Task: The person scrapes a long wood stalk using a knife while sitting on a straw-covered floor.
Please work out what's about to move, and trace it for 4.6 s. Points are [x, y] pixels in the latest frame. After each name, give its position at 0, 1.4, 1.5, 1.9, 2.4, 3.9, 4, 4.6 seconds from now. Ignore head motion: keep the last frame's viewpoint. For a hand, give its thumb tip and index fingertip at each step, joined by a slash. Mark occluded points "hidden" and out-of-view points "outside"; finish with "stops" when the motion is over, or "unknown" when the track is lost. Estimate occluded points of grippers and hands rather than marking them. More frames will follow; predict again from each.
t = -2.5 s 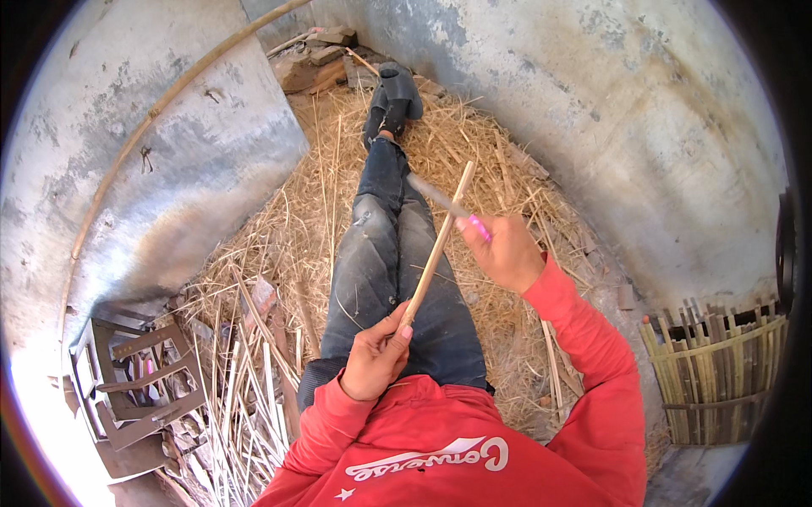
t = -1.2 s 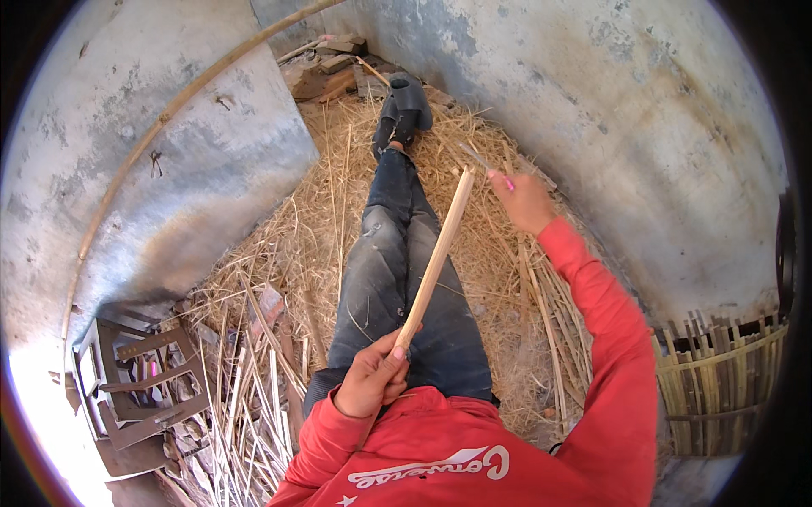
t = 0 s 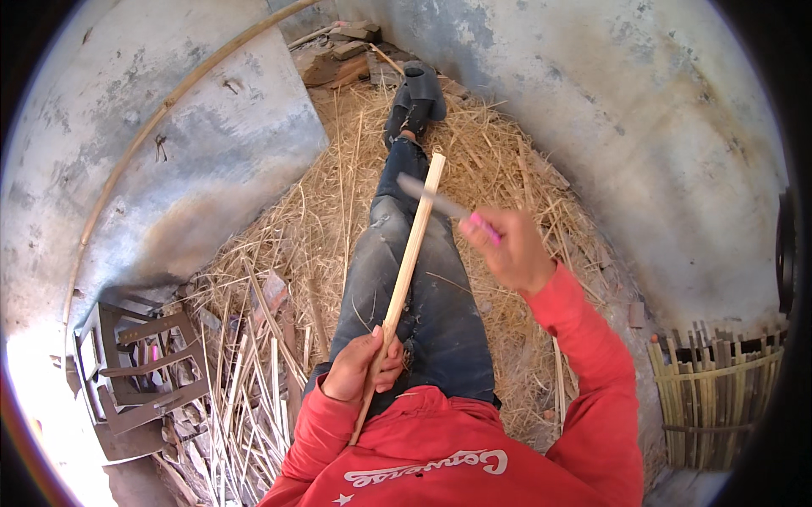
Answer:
long pale wood stalk: [401, 292] [381, 291] [387, 296] [393, 292] [390, 292] [405, 310] [443, 310] [391, 290]
knife with pink handle: [457, 212] [392, 258] [452, 143] [446, 186] [414, 256] [439, 202] [480, 155] [401, 329]
left hand: [375, 323]/[395, 351] [364, 323]/[368, 354] [366, 328]/[371, 360] [369, 327]/[378, 360] [370, 327]/[381, 356] [383, 341]/[383, 375] [399, 362]/[392, 398] [369, 335]/[362, 369]
right hand: [461, 227]/[477, 241] [396, 266]/[423, 247] [452, 155]/[472, 163] [466, 191]/[466, 206] [421, 249]/[439, 271] [444, 211]/[460, 240] [486, 163]/[500, 198] [404, 346]/[432, 338]

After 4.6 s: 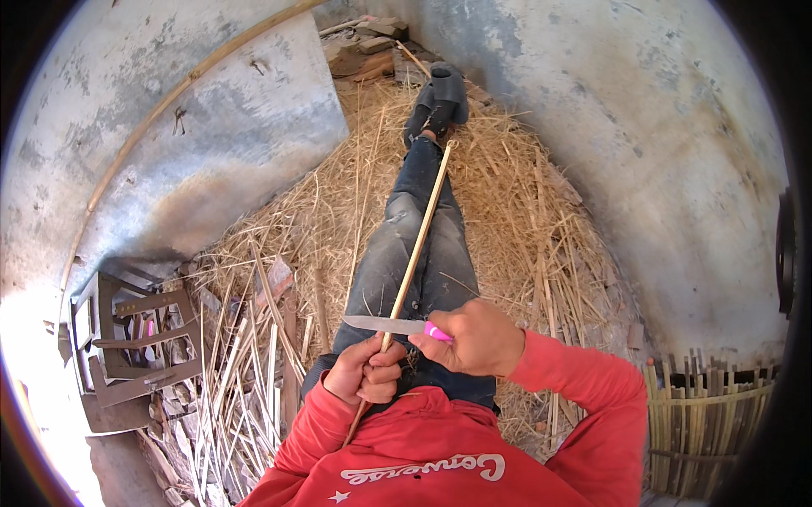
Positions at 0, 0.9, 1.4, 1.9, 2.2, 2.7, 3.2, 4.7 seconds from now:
long pale wood stalk: [405, 286] [416, 287] [445, 278] [423, 264] [405, 262] [423, 261] [438, 277] [419, 272]
knife with pink handle: [412, 327] [498, 192] [516, 159] [431, 279] [424, 260] [490, 159] [508, 149] [432, 251]
left hand: [379, 330]/[368, 364] [382, 330]/[393, 364] [395, 364]/[407, 379] [382, 342]/[386, 372] [375, 338]/[379, 368] [380, 348]/[384, 378] [392, 364]/[390, 391] [379, 348]/[376, 381]
right hand: [415, 344]/[441, 338] [487, 213]/[500, 232] [486, 168]/[507, 179] [430, 296]/[460, 300] [425, 264]/[455, 265] [500, 171]/[509, 201] [510, 158]/[523, 185] [445, 247]/[467, 256]

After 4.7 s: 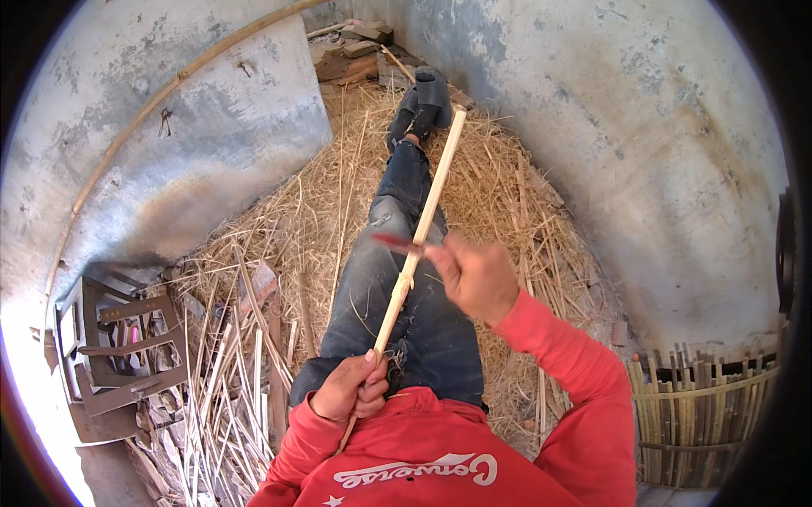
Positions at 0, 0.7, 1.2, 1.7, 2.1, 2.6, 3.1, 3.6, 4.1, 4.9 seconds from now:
long pale wood stalk: [407, 273] [422, 273] [416, 271] [402, 268] [395, 268] [393, 269] [392, 263] [360, 261] [389, 259] [390, 258]
knife with pink handle: [421, 251] [471, 156] [477, 150] [464, 158] [403, 252] [398, 265] [410, 244] [436, 218] [464, 167] [395, 255]
left hand: [369, 349]/[367, 382] [372, 354]/[365, 387] [369, 356]/[360, 389] [362, 353]/[355, 386] [359, 340]/[354, 374] [358, 339]/[353, 373] [360, 335]/[364, 368] [339, 325]/[345, 356] [358, 332]/[362, 364] [363, 332]/[368, 363]
right hand: [434, 247]/[456, 256] [483, 167]/[483, 182] [482, 161]/[489, 184] [475, 166]/[477, 187] [417, 252]/[441, 261] [418, 258]/[436, 274] [398, 270]/[421, 274] [428, 238]/[447, 244] [478, 178]/[471, 196] [412, 250]/[419, 267]

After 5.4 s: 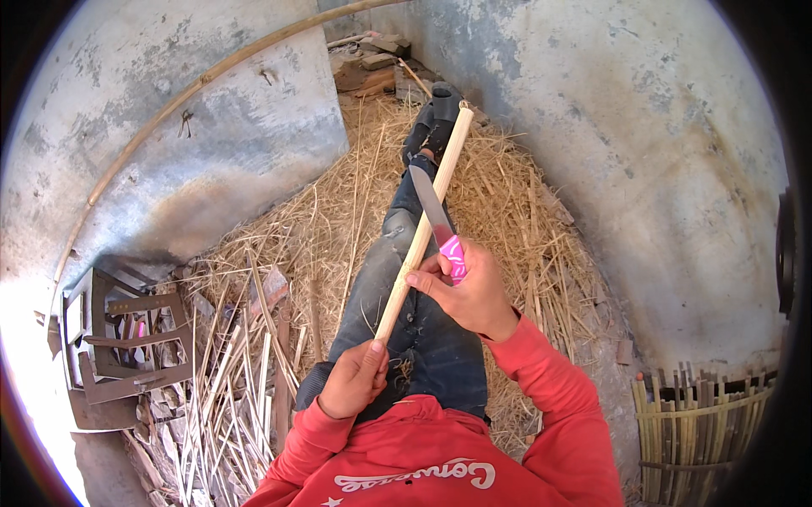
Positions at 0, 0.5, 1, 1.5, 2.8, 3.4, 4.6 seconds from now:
long pale wood stalk: [411, 266] [397, 269] [399, 270] [443, 293] [414, 294] [394, 288] [411, 304]
knife with pink handle: [441, 231] [713, 281] [750, 309] [522, 184] [433, 273] [486, 169] [420, 297]
left hand: [376, 342]/[381, 370] [373, 339]/[375, 364] [374, 342]/[375, 367] [400, 364]/[406, 344] [388, 354]/[396, 325] [366, 354]/[383, 330] [379, 360]/[397, 338]
right hand: [415, 274]/[447, 277] [718, 367]/[744, 283] unknown

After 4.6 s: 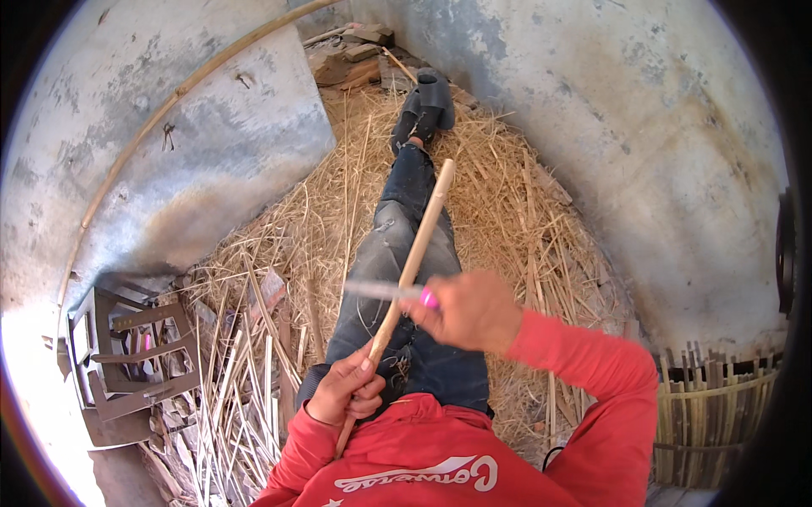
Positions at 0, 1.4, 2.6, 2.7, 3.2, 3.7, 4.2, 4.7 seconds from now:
long pale wood stalk: [398, 302] [395, 297] [395, 293] [395, 288] [419, 309] [402, 310] [418, 297] [420, 287]
knife with pink handle: [406, 294] [433, 196] [393, 283] [416, 251] [473, 210] [491, 180] [508, 149] [470, 195]
left hand: [369, 362]/[387, 337] [365, 368]/[380, 340] [375, 342]/[384, 313] [371, 334]/[394, 318] [276, 340]/[268, 267] [49, 300]/[51, 202] [386, 366]/[401, 340] [390, 365]/[391, 330]
right hand: [411, 299]/[448, 297] [426, 220]/[457, 229] [412, 272]/[415, 270] [420, 254]/[421, 253] [452, 233]/[455, 242] [460, 199]/[455, 211] [489, 148]/[484, 161] [478, 211]/[480, 233]

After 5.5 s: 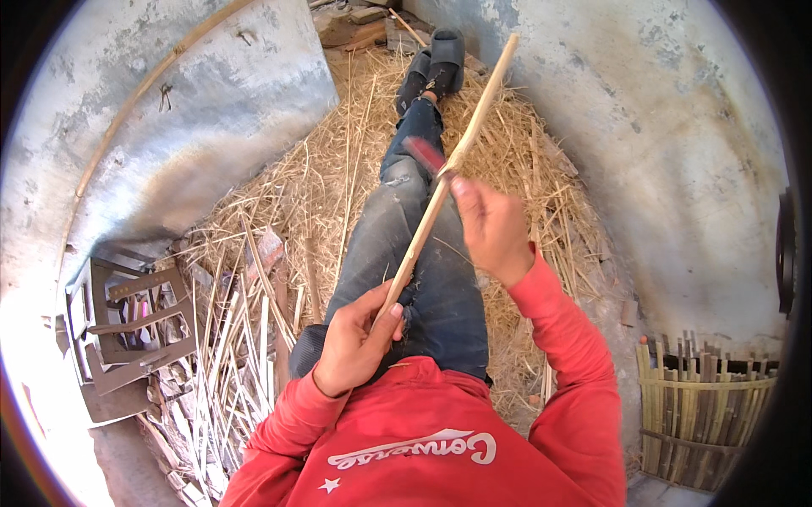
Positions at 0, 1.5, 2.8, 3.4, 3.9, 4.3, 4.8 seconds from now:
long pale wood stalk: [424, 231] [450, 230] [414, 207] [411, 205] [397, 202] [423, 201] [443, 211]
knife with pink handle: [441, 170] [497, 142] [447, 168] [413, 207] [383, 270] [473, 153] [488, 154]
left hand: [400, 307]/[406, 280] [389, 345]/[395, 312] [382, 313]/[385, 286] [385, 298]/[388, 273] [379, 287]/[381, 260] [385, 302]/[391, 270] [445, 470]/[439, 463]
right hand: [460, 182]/[463, 205] [495, 141]/[502, 165] [457, 173]/[463, 204] [419, 209]/[437, 228] [391, 269]/[414, 274] [447, 162]/[447, 179] [458, 163]/[466, 186]

